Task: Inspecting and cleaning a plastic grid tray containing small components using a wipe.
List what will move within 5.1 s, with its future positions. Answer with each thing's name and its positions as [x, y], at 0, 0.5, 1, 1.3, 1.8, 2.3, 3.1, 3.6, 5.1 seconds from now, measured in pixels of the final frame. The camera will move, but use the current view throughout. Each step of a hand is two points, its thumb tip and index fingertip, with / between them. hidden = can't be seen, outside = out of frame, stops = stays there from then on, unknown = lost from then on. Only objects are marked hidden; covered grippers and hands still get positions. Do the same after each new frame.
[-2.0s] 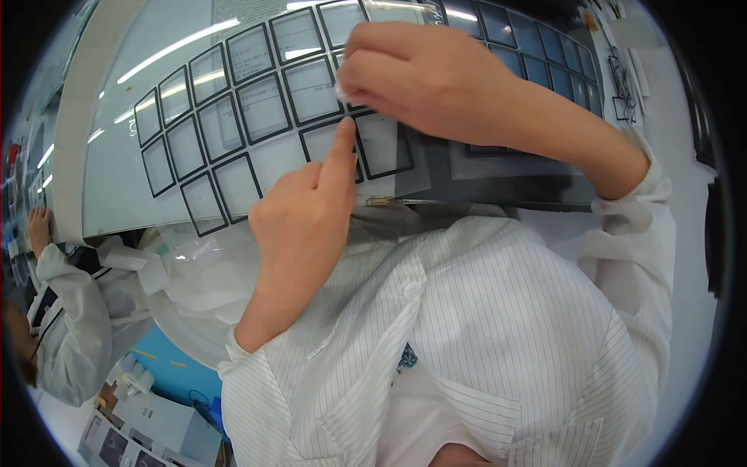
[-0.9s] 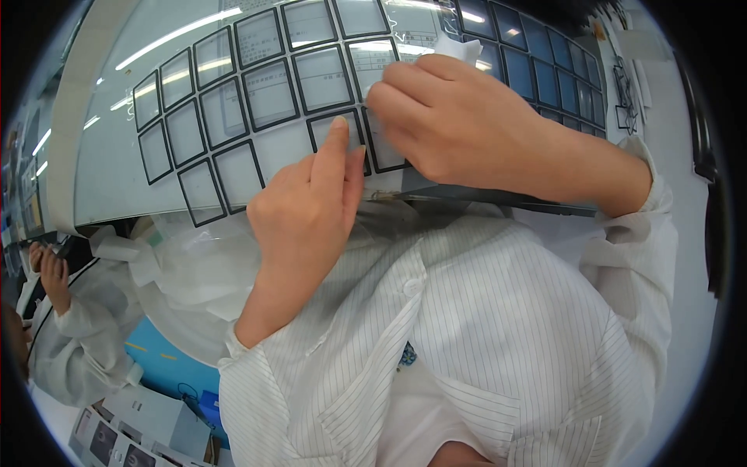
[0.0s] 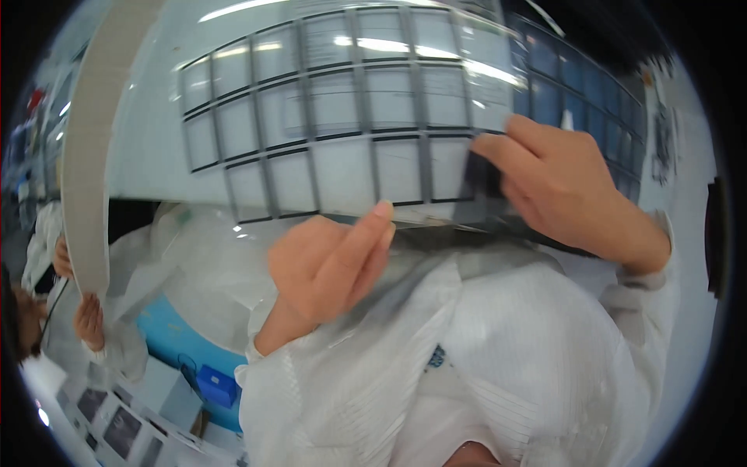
clear plastic sheet with black grid frames: [310, 109] [305, 115] [313, 156] [319, 155] [319, 158] [330, 152] [344, 133] [344, 133] [323, 150]
white cleaning wipe: [498, 140] [510, 165] [519, 140] [500, 143] [483, 160] [463, 177] [390, 85] [403, 308] [329, 180]
left hand: [357, 206]/[363, 203] [191, 191]/[208, 218] [256, 240]/[261, 251] [236, 225]/[260, 232] [259, 224]/[283, 218] [270, 212]/[289, 203] [221, 211]/[206, 215] [399, 302]/[391, 277] [310, 226]/[298, 197]
right hand: [512, 173]/[481, 150] [487, 166]/[505, 152] [475, 148]/[508, 137] [462, 166]/[477, 144] [455, 176]/[453, 160] [396, 131]/[367, 122] [386, 105]/[406, 64] [446, 307]/[448, 268] [381, 196]/[370, 184]

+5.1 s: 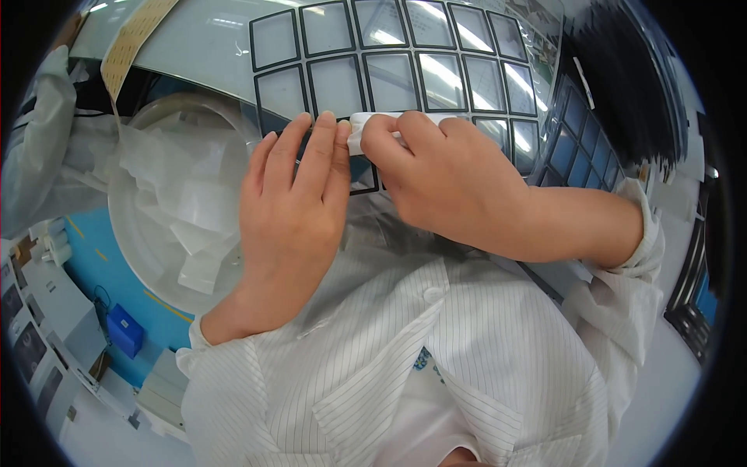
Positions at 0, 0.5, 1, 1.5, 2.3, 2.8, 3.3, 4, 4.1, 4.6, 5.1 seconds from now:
white cleaning wipe: [364, 131] [402, 127] [370, 130] [413, 142] [378, 137] [375, 134] [372, 133] [398, 128] [406, 125] [400, 102] [373, 97]
left hand: [327, 168]/[334, 130] [329, 173]/[339, 131] [323, 171]/[343, 124] [341, 182]/[365, 130] [341, 177]/[346, 137] [334, 180]/[342, 135] [333, 178]/[340, 134] [332, 180]/[343, 133] [333, 180]/[344, 132] [336, 175]/[335, 150] [339, 182]/[344, 141]
right hand: [409, 168]/[405, 151] [428, 160]/[415, 133] [411, 158]/[413, 148] [447, 185]/[443, 166] [413, 167]/[406, 151] [420, 159]/[422, 149] [422, 156]/[428, 148] [446, 151]/[450, 146] [443, 150]/[446, 142] [387, 132]/[383, 101] [381, 120]/[393, 111]

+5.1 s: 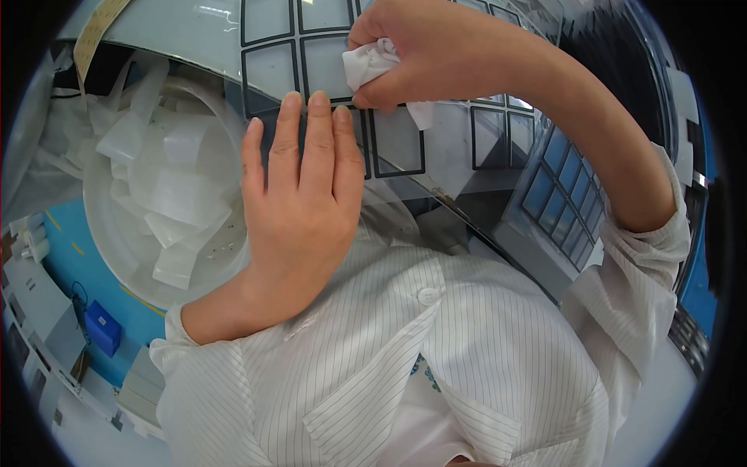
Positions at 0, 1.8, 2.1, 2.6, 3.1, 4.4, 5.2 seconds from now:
white cleaning wipe: [372, 64] [368, 64] [369, 63] [365, 66] [366, 64] [381, 65] [411, 136]
right hand: [380, 86]/[392, 83] [370, 95]/[391, 86] [371, 93]/[390, 83] [370, 92]/[390, 81] [370, 93]/[385, 81] [373, 92]/[382, 76] [414, 117]/[368, 96]

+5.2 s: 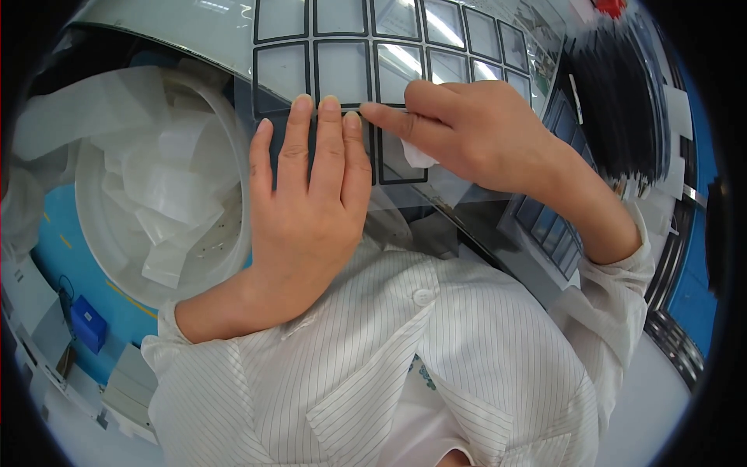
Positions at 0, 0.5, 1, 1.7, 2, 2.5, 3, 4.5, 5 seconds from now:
white cleaning wipe: [418, 153] [410, 112] [402, 82] [388, 79] [385, 79] [387, 78] [382, 78] [420, 132] [409, 101]
right hand: [421, 134]/[380, 112] [386, 120]/[385, 102] [382, 104]/[386, 87] [387, 107]/[409, 99] [387, 104]/[410, 95] [392, 106]/[410, 97] [394, 103]/[411, 96] [414, 131]/[376, 103] [388, 122]/[388, 98]

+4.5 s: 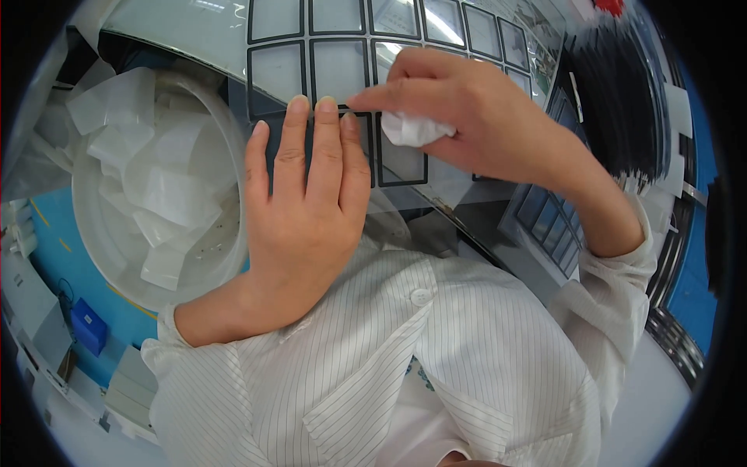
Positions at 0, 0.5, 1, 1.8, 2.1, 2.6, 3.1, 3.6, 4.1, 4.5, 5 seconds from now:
white cleaning wipe: [413, 128] [401, 98] [379, 73] [375, 105] [370, 110] [388, 111] [406, 112] [417, 121] [419, 119] [408, 116] [398, 120]
right hand: [407, 128]/[367, 101] [380, 120]/[379, 95] [377, 98]/[399, 94] [364, 113]/[354, 96] [372, 117]/[369, 103] [389, 116]/[386, 101] [386, 116]/[377, 101] [387, 125]/[374, 112] [389, 127]/[381, 112] [380, 121]/[379, 105] [383, 122]/[377, 106]

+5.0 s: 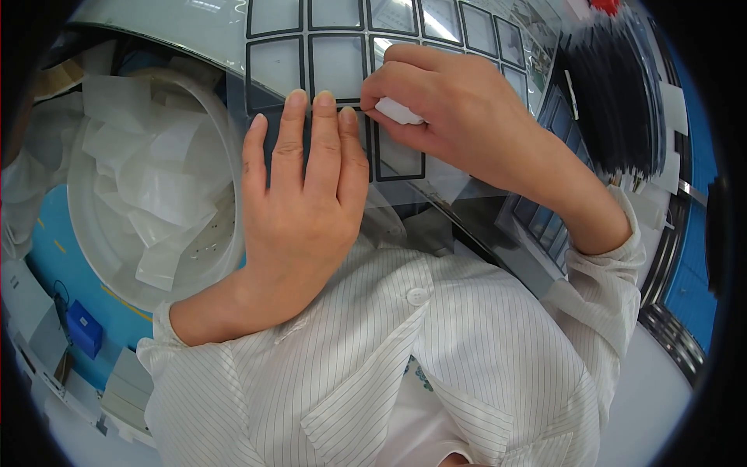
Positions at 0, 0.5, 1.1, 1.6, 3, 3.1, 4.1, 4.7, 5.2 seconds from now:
clear plastic sheet with black grid frames: [414, 71] [415, 70] [425, 81] [432, 70] [430, 68] [428, 67] [403, 105] [380, 107] [363, 102]
white cleaning wipe: [399, 112] [385, 110] [450, 119] [469, 109] [471, 123] [469, 127] [449, 155] [421, 163] [508, 104]
left hand: [334, 152]/[338, 125] [329, 154]/[339, 113] [331, 164]/[334, 118] [355, 117]/[350, 104] [200, 26]/[191, 80] [189, 62]/[178, 126] [238, 112]/[244, 154] [221, 126]/[207, 184] [210, 105]/[228, 140]
right hand: [384, 114]/[379, 98] [398, 121]/[385, 97] [412, 126]/[423, 116] [426, 110]/[433, 113] [427, 131]/[438, 130] [427, 133]/[439, 134] [416, 164]/[428, 159] [402, 176]/[407, 163] [479, 101]/[491, 88]

